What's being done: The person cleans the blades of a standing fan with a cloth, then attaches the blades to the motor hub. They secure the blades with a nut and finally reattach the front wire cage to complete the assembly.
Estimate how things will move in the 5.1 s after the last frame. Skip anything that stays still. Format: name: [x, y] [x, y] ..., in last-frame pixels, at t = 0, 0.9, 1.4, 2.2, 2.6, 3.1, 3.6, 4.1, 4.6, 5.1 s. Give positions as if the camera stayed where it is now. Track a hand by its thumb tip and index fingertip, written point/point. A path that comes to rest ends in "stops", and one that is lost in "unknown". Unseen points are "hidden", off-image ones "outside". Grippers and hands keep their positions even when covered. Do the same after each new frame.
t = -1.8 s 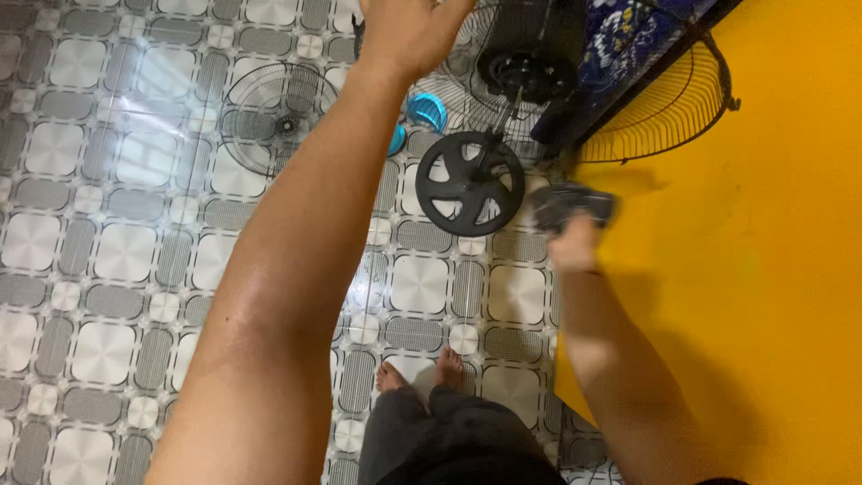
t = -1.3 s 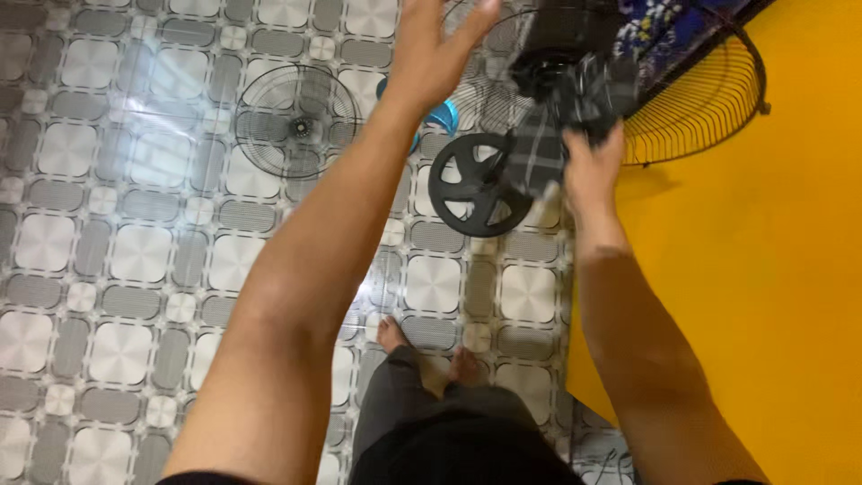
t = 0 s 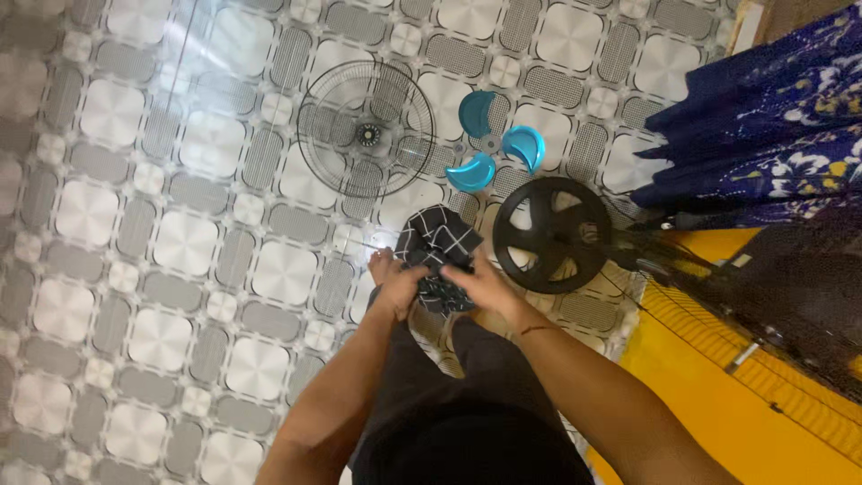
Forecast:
black checkered cloth: [438, 255] [465, 231] [487, 236] [476, 258] [476, 258] [485, 239] [441, 140] [424, 128] [373, 161] [545, 208]
blue three-blade fan propeller: [492, 144] [492, 144] [492, 144] [491, 168] [490, 167] [475, 121] [414, 114] [383, 73] [358, 88] [354, 111]
left hand: [420, 274]/[415, 263] [424, 238]/[406, 223] [434, 232]/[416, 211] [464, 206]/[457, 187] [489, 176]/[484, 171] [472, 130]/[469, 130] [413, 114]/[412, 123] [360, 81]/[387, 77] [326, 105]/[369, 94] [340, 133]/[380, 112]
right hand: [445, 269]/[463, 242] [461, 249]/[488, 239] [495, 241]/[519, 252] [494, 212]/[496, 212] [501, 214]/[504, 210] [489, 249]/[496, 234] [442, 173]/[452, 149] [442, 175]/[441, 145] [400, 199]/[386, 152] [524, 242]/[526, 220]

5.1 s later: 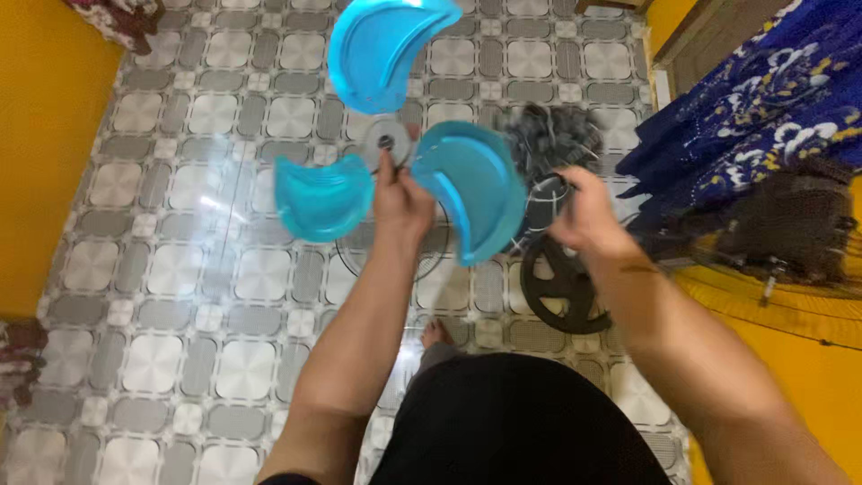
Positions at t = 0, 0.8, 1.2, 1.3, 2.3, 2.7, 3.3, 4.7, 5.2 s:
black checkered cloth: [550, 159] [571, 282] [502, 243] [519, 254] [586, 205] [501, 191] [492, 238] [542, 246] [588, 252]
blue three-blade fan propeller: [387, 141] [344, 192] [414, 201] [401, 195] [399, 196] [419, 221] [405, 221] [400, 155] [339, 192]
left hand: [383, 150]/[410, 131] [376, 206]/[376, 186] [426, 213]/[431, 200] [410, 208]/[415, 191] [413, 198]/[417, 190] [445, 221]/[441, 224] [433, 236]/[420, 227] [453, 246]/[440, 232] [370, 194]/[368, 183]
right hand: [542, 197]/[536, 184] [559, 270]/[551, 269] [528, 263]/[511, 220] [534, 274]/[524, 232] [596, 230]/[594, 211] [514, 222]/[496, 201] [519, 221]/[494, 200] [535, 226]/[530, 223] [584, 243]/[580, 234]

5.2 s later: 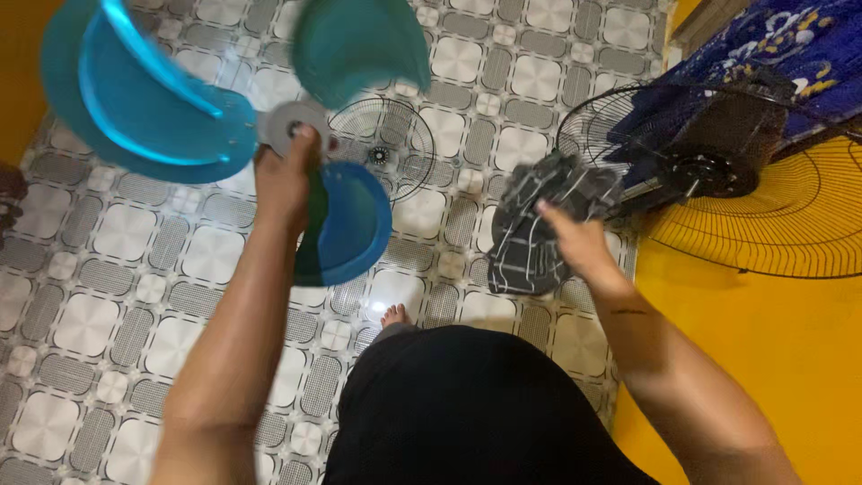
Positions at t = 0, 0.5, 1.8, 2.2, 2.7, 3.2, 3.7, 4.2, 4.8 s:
black checkered cloth: [544, 218] [424, 174] [471, 208] [507, 146] [482, 206] [479, 198] [485, 229] [465, 143] [482, 155]
blue three-blade fan propeller: [296, 131] [365, 180] [320, 205] [309, 171] [359, 215] [375, 125] [325, 143] [390, 171] [377, 169]
left hand: [308, 128]/[314, 119] [369, 183]/[379, 181] [314, 197]/[328, 189] [315, 172]/[325, 162] [370, 218]/[370, 200] [404, 226]/[370, 198] [305, 143]/[329, 131] [384, 166]/[395, 162] [367, 167]/[379, 161]
right hand: [542, 209]/[542, 201] [465, 182]/[428, 149] [477, 202]/[473, 189] [517, 156]/[519, 137] [481, 194]/[473, 178] [487, 188]/[481, 178] [495, 219]/[484, 206] [438, 141]/[435, 146] [490, 104]/[486, 110]

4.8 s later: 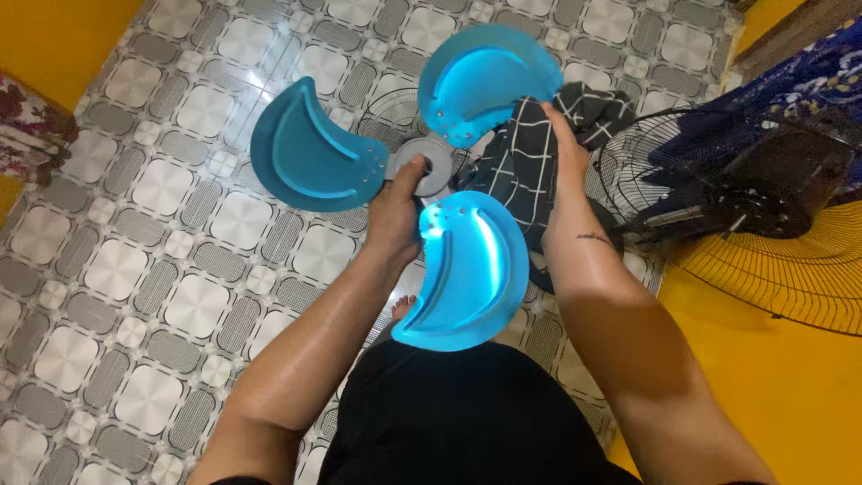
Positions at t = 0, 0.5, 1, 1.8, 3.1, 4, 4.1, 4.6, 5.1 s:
black checkered cloth: [531, 162] [595, 153] [515, 224] [470, 196] [508, 237] [485, 231] [496, 233] [497, 146] [480, 169]
blue three-blade fan propeller: [423, 164] [396, 147] [400, 43] [367, 79] [384, 60] [363, 53] [332, 34] [388, 72] [381, 79]
left hand: [414, 161]/[426, 156] [396, 138]/[411, 149] [433, 134]/[424, 110] [380, 74]/[397, 68] [407, 64]/[417, 66] [365, 45]/[403, 38] [345, 30]/[384, 18] [401, 61]/[428, 70] [390, 74]/[418, 73]
right hand: [550, 109]/[542, 113] [580, 121]/[582, 139] [531, 171]/[516, 184] [499, 219]/[482, 191] [533, 167]/[504, 177] [507, 185]/[505, 183] [520, 192]/[522, 186] [483, 209]/[481, 184] [487, 217]/[489, 173]

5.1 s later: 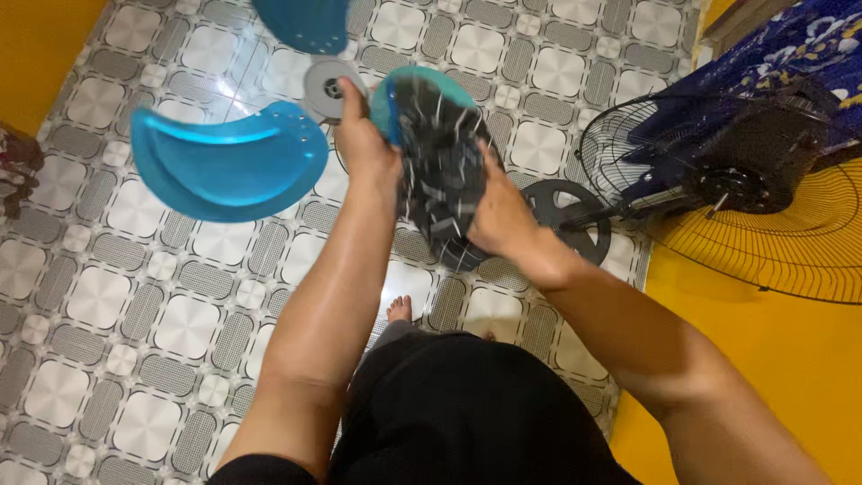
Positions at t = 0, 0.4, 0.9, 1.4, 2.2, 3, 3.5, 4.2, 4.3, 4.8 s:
black checkered cloth: [442, 164] [515, 204] [482, 148] [485, 122] [505, 179] [488, 146] [486, 173] [461, 154] [457, 183] [455, 204]
blue three-blade fan propeller: [334, 89] [338, 109] [368, 163] [400, 181] [394, 174] [382, 118] [336, 110] [341, 98] [326, 110] [334, 116]
left hand: [342, 82]/[371, 78] [349, 109]/[360, 109] [364, 159]/[400, 170] [408, 184]/[416, 182] [356, 179]/[386, 190] [394, 132]/[398, 126] [348, 115]/[362, 107] [356, 101]/[375, 88] [348, 107]/[369, 95] [352, 111]/[372, 99]
right hand: [455, 210]/[450, 167] [548, 152]/[542, 142] [506, 137]/[482, 127] [451, 127]/[460, 117] [518, 130]/[504, 138] [481, 158]/[472, 140] [458, 168]/[459, 180] [436, 205]/[415, 180] [449, 233]/[428, 202] [459, 241]/[444, 213]

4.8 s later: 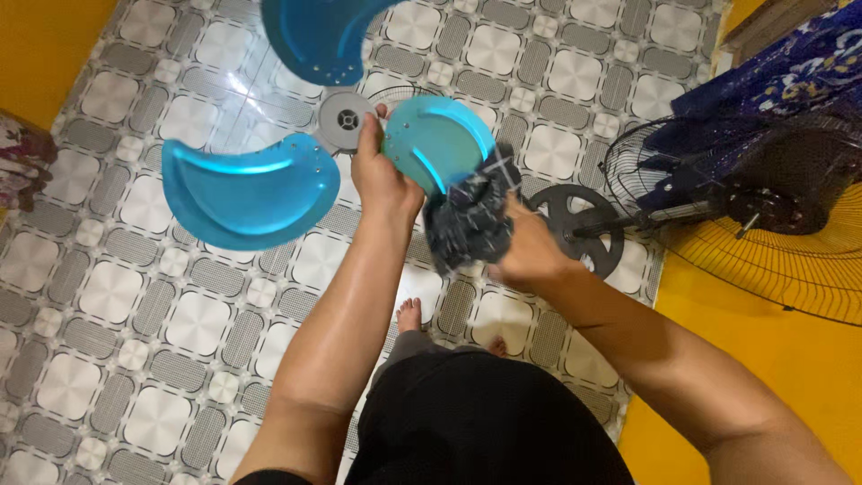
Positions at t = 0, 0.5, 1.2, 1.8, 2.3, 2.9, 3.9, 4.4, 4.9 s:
black checkered cloth: [473, 216] [444, 168] [479, 224] [491, 236] [455, 284] [546, 449] stops
blue three-blade fan propeller: [347, 120] [359, 130] [333, 123] [330, 132] [306, 237] [366, 255] [534, 344] [660, 396] [738, 437]
left hand: [367, 115]/[387, 103] [379, 130]/[399, 120] [351, 124]/[367, 107] [348, 133]/[358, 115] [325, 236]/[332, 224] [381, 262]/[387, 260] [532, 369]/[530, 337] [628, 395]/[653, 384] [603, 360]/[611, 324]
right hand: [475, 253]/[461, 225] [451, 203]/[430, 177] [481, 194]/[480, 191] [491, 227]/[503, 239] [462, 294]/[468, 294] [499, 301]/[499, 291] [541, 393]/[592, 354] [636, 402]/[707, 408] [698, 433]/[785, 454]

